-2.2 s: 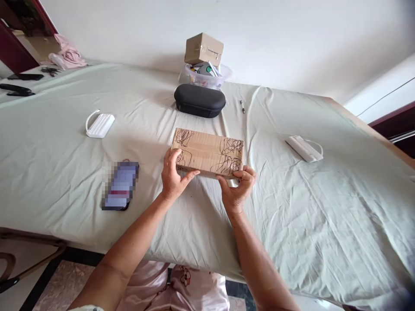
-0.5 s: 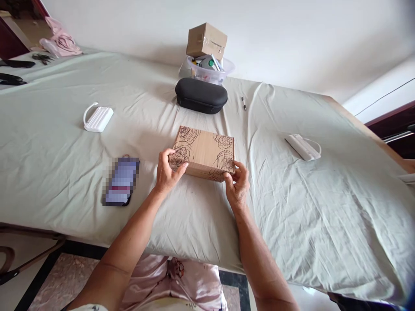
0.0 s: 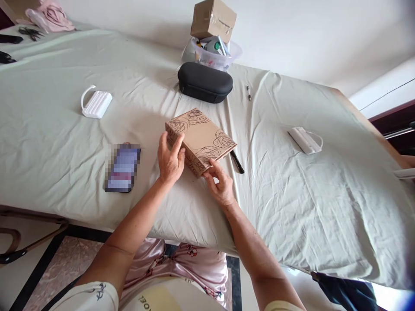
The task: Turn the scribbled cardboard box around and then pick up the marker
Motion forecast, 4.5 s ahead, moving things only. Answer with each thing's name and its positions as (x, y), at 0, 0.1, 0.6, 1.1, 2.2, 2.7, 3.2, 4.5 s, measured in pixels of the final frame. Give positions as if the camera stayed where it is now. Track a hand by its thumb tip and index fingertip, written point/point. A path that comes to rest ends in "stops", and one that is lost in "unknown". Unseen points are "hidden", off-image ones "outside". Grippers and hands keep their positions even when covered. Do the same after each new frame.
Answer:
scribbled cardboard box: (200, 141) (205, 141) (208, 140) (210, 136) (209, 136) (209, 133) (207, 130) (212, 134)
left hand: (184, 148)/(181, 135) (191, 154)/(192, 142) (199, 161)/(201, 151) (191, 154)/(187, 135) (204, 164)/(184, 142) (197, 156)/(185, 138) (189, 152)/(190, 139) (200, 161)/(211, 152)
right hand: (207, 173)/(209, 159) (202, 176)/(203, 160) (232, 159)/(232, 151) (224, 161)/(224, 161) (207, 166)/(223, 164) (217, 163)/(220, 164) (217, 163)/(230, 150) (212, 168)/(233, 153)

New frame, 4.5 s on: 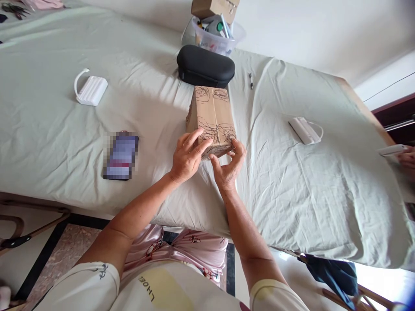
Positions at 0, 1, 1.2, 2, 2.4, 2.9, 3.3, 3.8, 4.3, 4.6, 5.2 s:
scribbled cardboard box: (211, 121) (208, 120) (209, 119) (215, 120) (210, 120) (213, 130) (211, 130) (207, 125) stops
left hand: (199, 149)/(210, 140) (193, 144)/(196, 129) (191, 145)/(189, 131) (193, 142)/(192, 131) (189, 140)/(190, 128) (203, 152)/(205, 145) (202, 149)/(198, 141) (194, 143)/(185, 126) (187, 151)/(184, 132) (191, 152)/(184, 129) (197, 154)/(185, 132)
right hand: (211, 156)/(232, 141) (213, 154)/(216, 154) (213, 156)/(216, 158) (213, 153)/(211, 160) (212, 152)/(215, 157) (213, 156)/(235, 141) (220, 154)/(226, 144) (220, 152)/(222, 147) (215, 156)/(220, 157) (216, 156)/(219, 155) (207, 156)/(221, 149)

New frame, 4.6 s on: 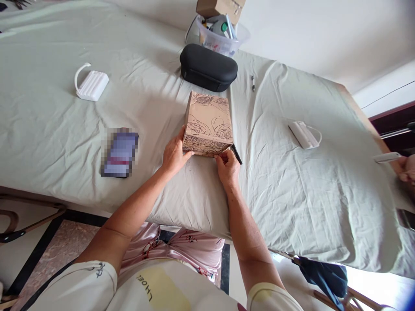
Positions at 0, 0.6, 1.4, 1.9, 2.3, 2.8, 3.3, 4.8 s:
left hand: (191, 152)/(185, 128) (197, 154)/(186, 131) (190, 149)/(186, 127) (191, 151)/(188, 131) (191, 150)/(188, 132) (203, 149)/(184, 122) (207, 153)/(197, 134) (196, 142)/(188, 137)
right hand: (216, 156)/(218, 156) (207, 156)/(221, 150) (221, 154)/(221, 151) (218, 152)/(223, 158) (217, 155)/(222, 160) (216, 153)/(224, 148) (208, 152)/(226, 145) (212, 154)/(220, 146)

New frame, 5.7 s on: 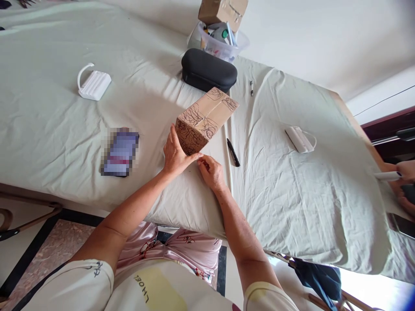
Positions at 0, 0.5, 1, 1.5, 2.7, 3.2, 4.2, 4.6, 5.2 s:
scribbled cardboard box: (206, 121) (209, 122) (212, 130) (212, 128) (211, 128) (213, 131) (213, 136) (204, 128) (208, 128)
left hand: (203, 154)/(173, 123) (199, 149)/(175, 122) (188, 138)/(180, 123) (175, 128)/(185, 125) (182, 149)/(177, 144) (205, 152)/(177, 128) (184, 136)/(175, 122) (201, 155)/(196, 128) (202, 153)/(202, 135)
right hand: (199, 162)/(196, 159) (197, 159)/(206, 151) (218, 151)/(227, 156) (240, 150)/(238, 157) (218, 156)/(224, 157) (209, 153)/(227, 156) (243, 155)/(239, 160) (204, 165)/(201, 159) (211, 160)/(213, 144)

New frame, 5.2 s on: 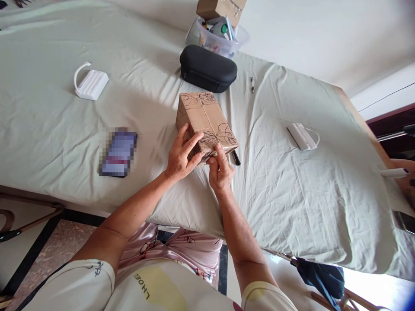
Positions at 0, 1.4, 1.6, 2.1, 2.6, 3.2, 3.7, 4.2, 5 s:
scribbled cardboard box: (206, 126) (208, 118) (208, 118) (212, 119) (212, 117) (207, 121) (217, 128) (218, 125) (206, 129)
left hand: (201, 152)/(201, 133) (187, 150)/(186, 150) (187, 150)/(186, 150) (197, 152)/(188, 145) (192, 143)/(185, 136) (205, 154)/(177, 123) (199, 152)/(182, 122) unknown
right hand: (211, 159)/(213, 142) (213, 156)/(213, 159) (212, 157)/(212, 159) (202, 156)/(215, 158) (215, 154)/(216, 156) (200, 158)/(202, 159) (213, 155)/(215, 157) (244, 149)/(247, 147) (238, 151)/(237, 146)

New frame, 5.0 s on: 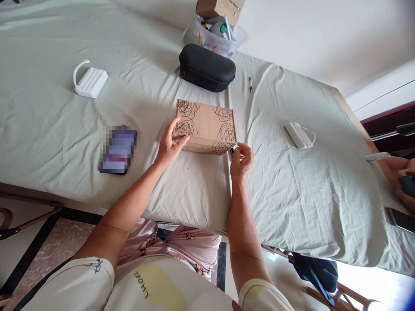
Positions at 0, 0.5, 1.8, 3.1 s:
black marker: (232, 151) (233, 155) (237, 152) (192, 161)
left hand: (188, 137)/(180, 116) (187, 138)/(188, 121) (188, 137)/(189, 125) (173, 131)/(189, 122)
right hand: (237, 149)/(235, 145) (231, 154)/(229, 149) (238, 155)/(238, 147) (195, 162)/(193, 161)

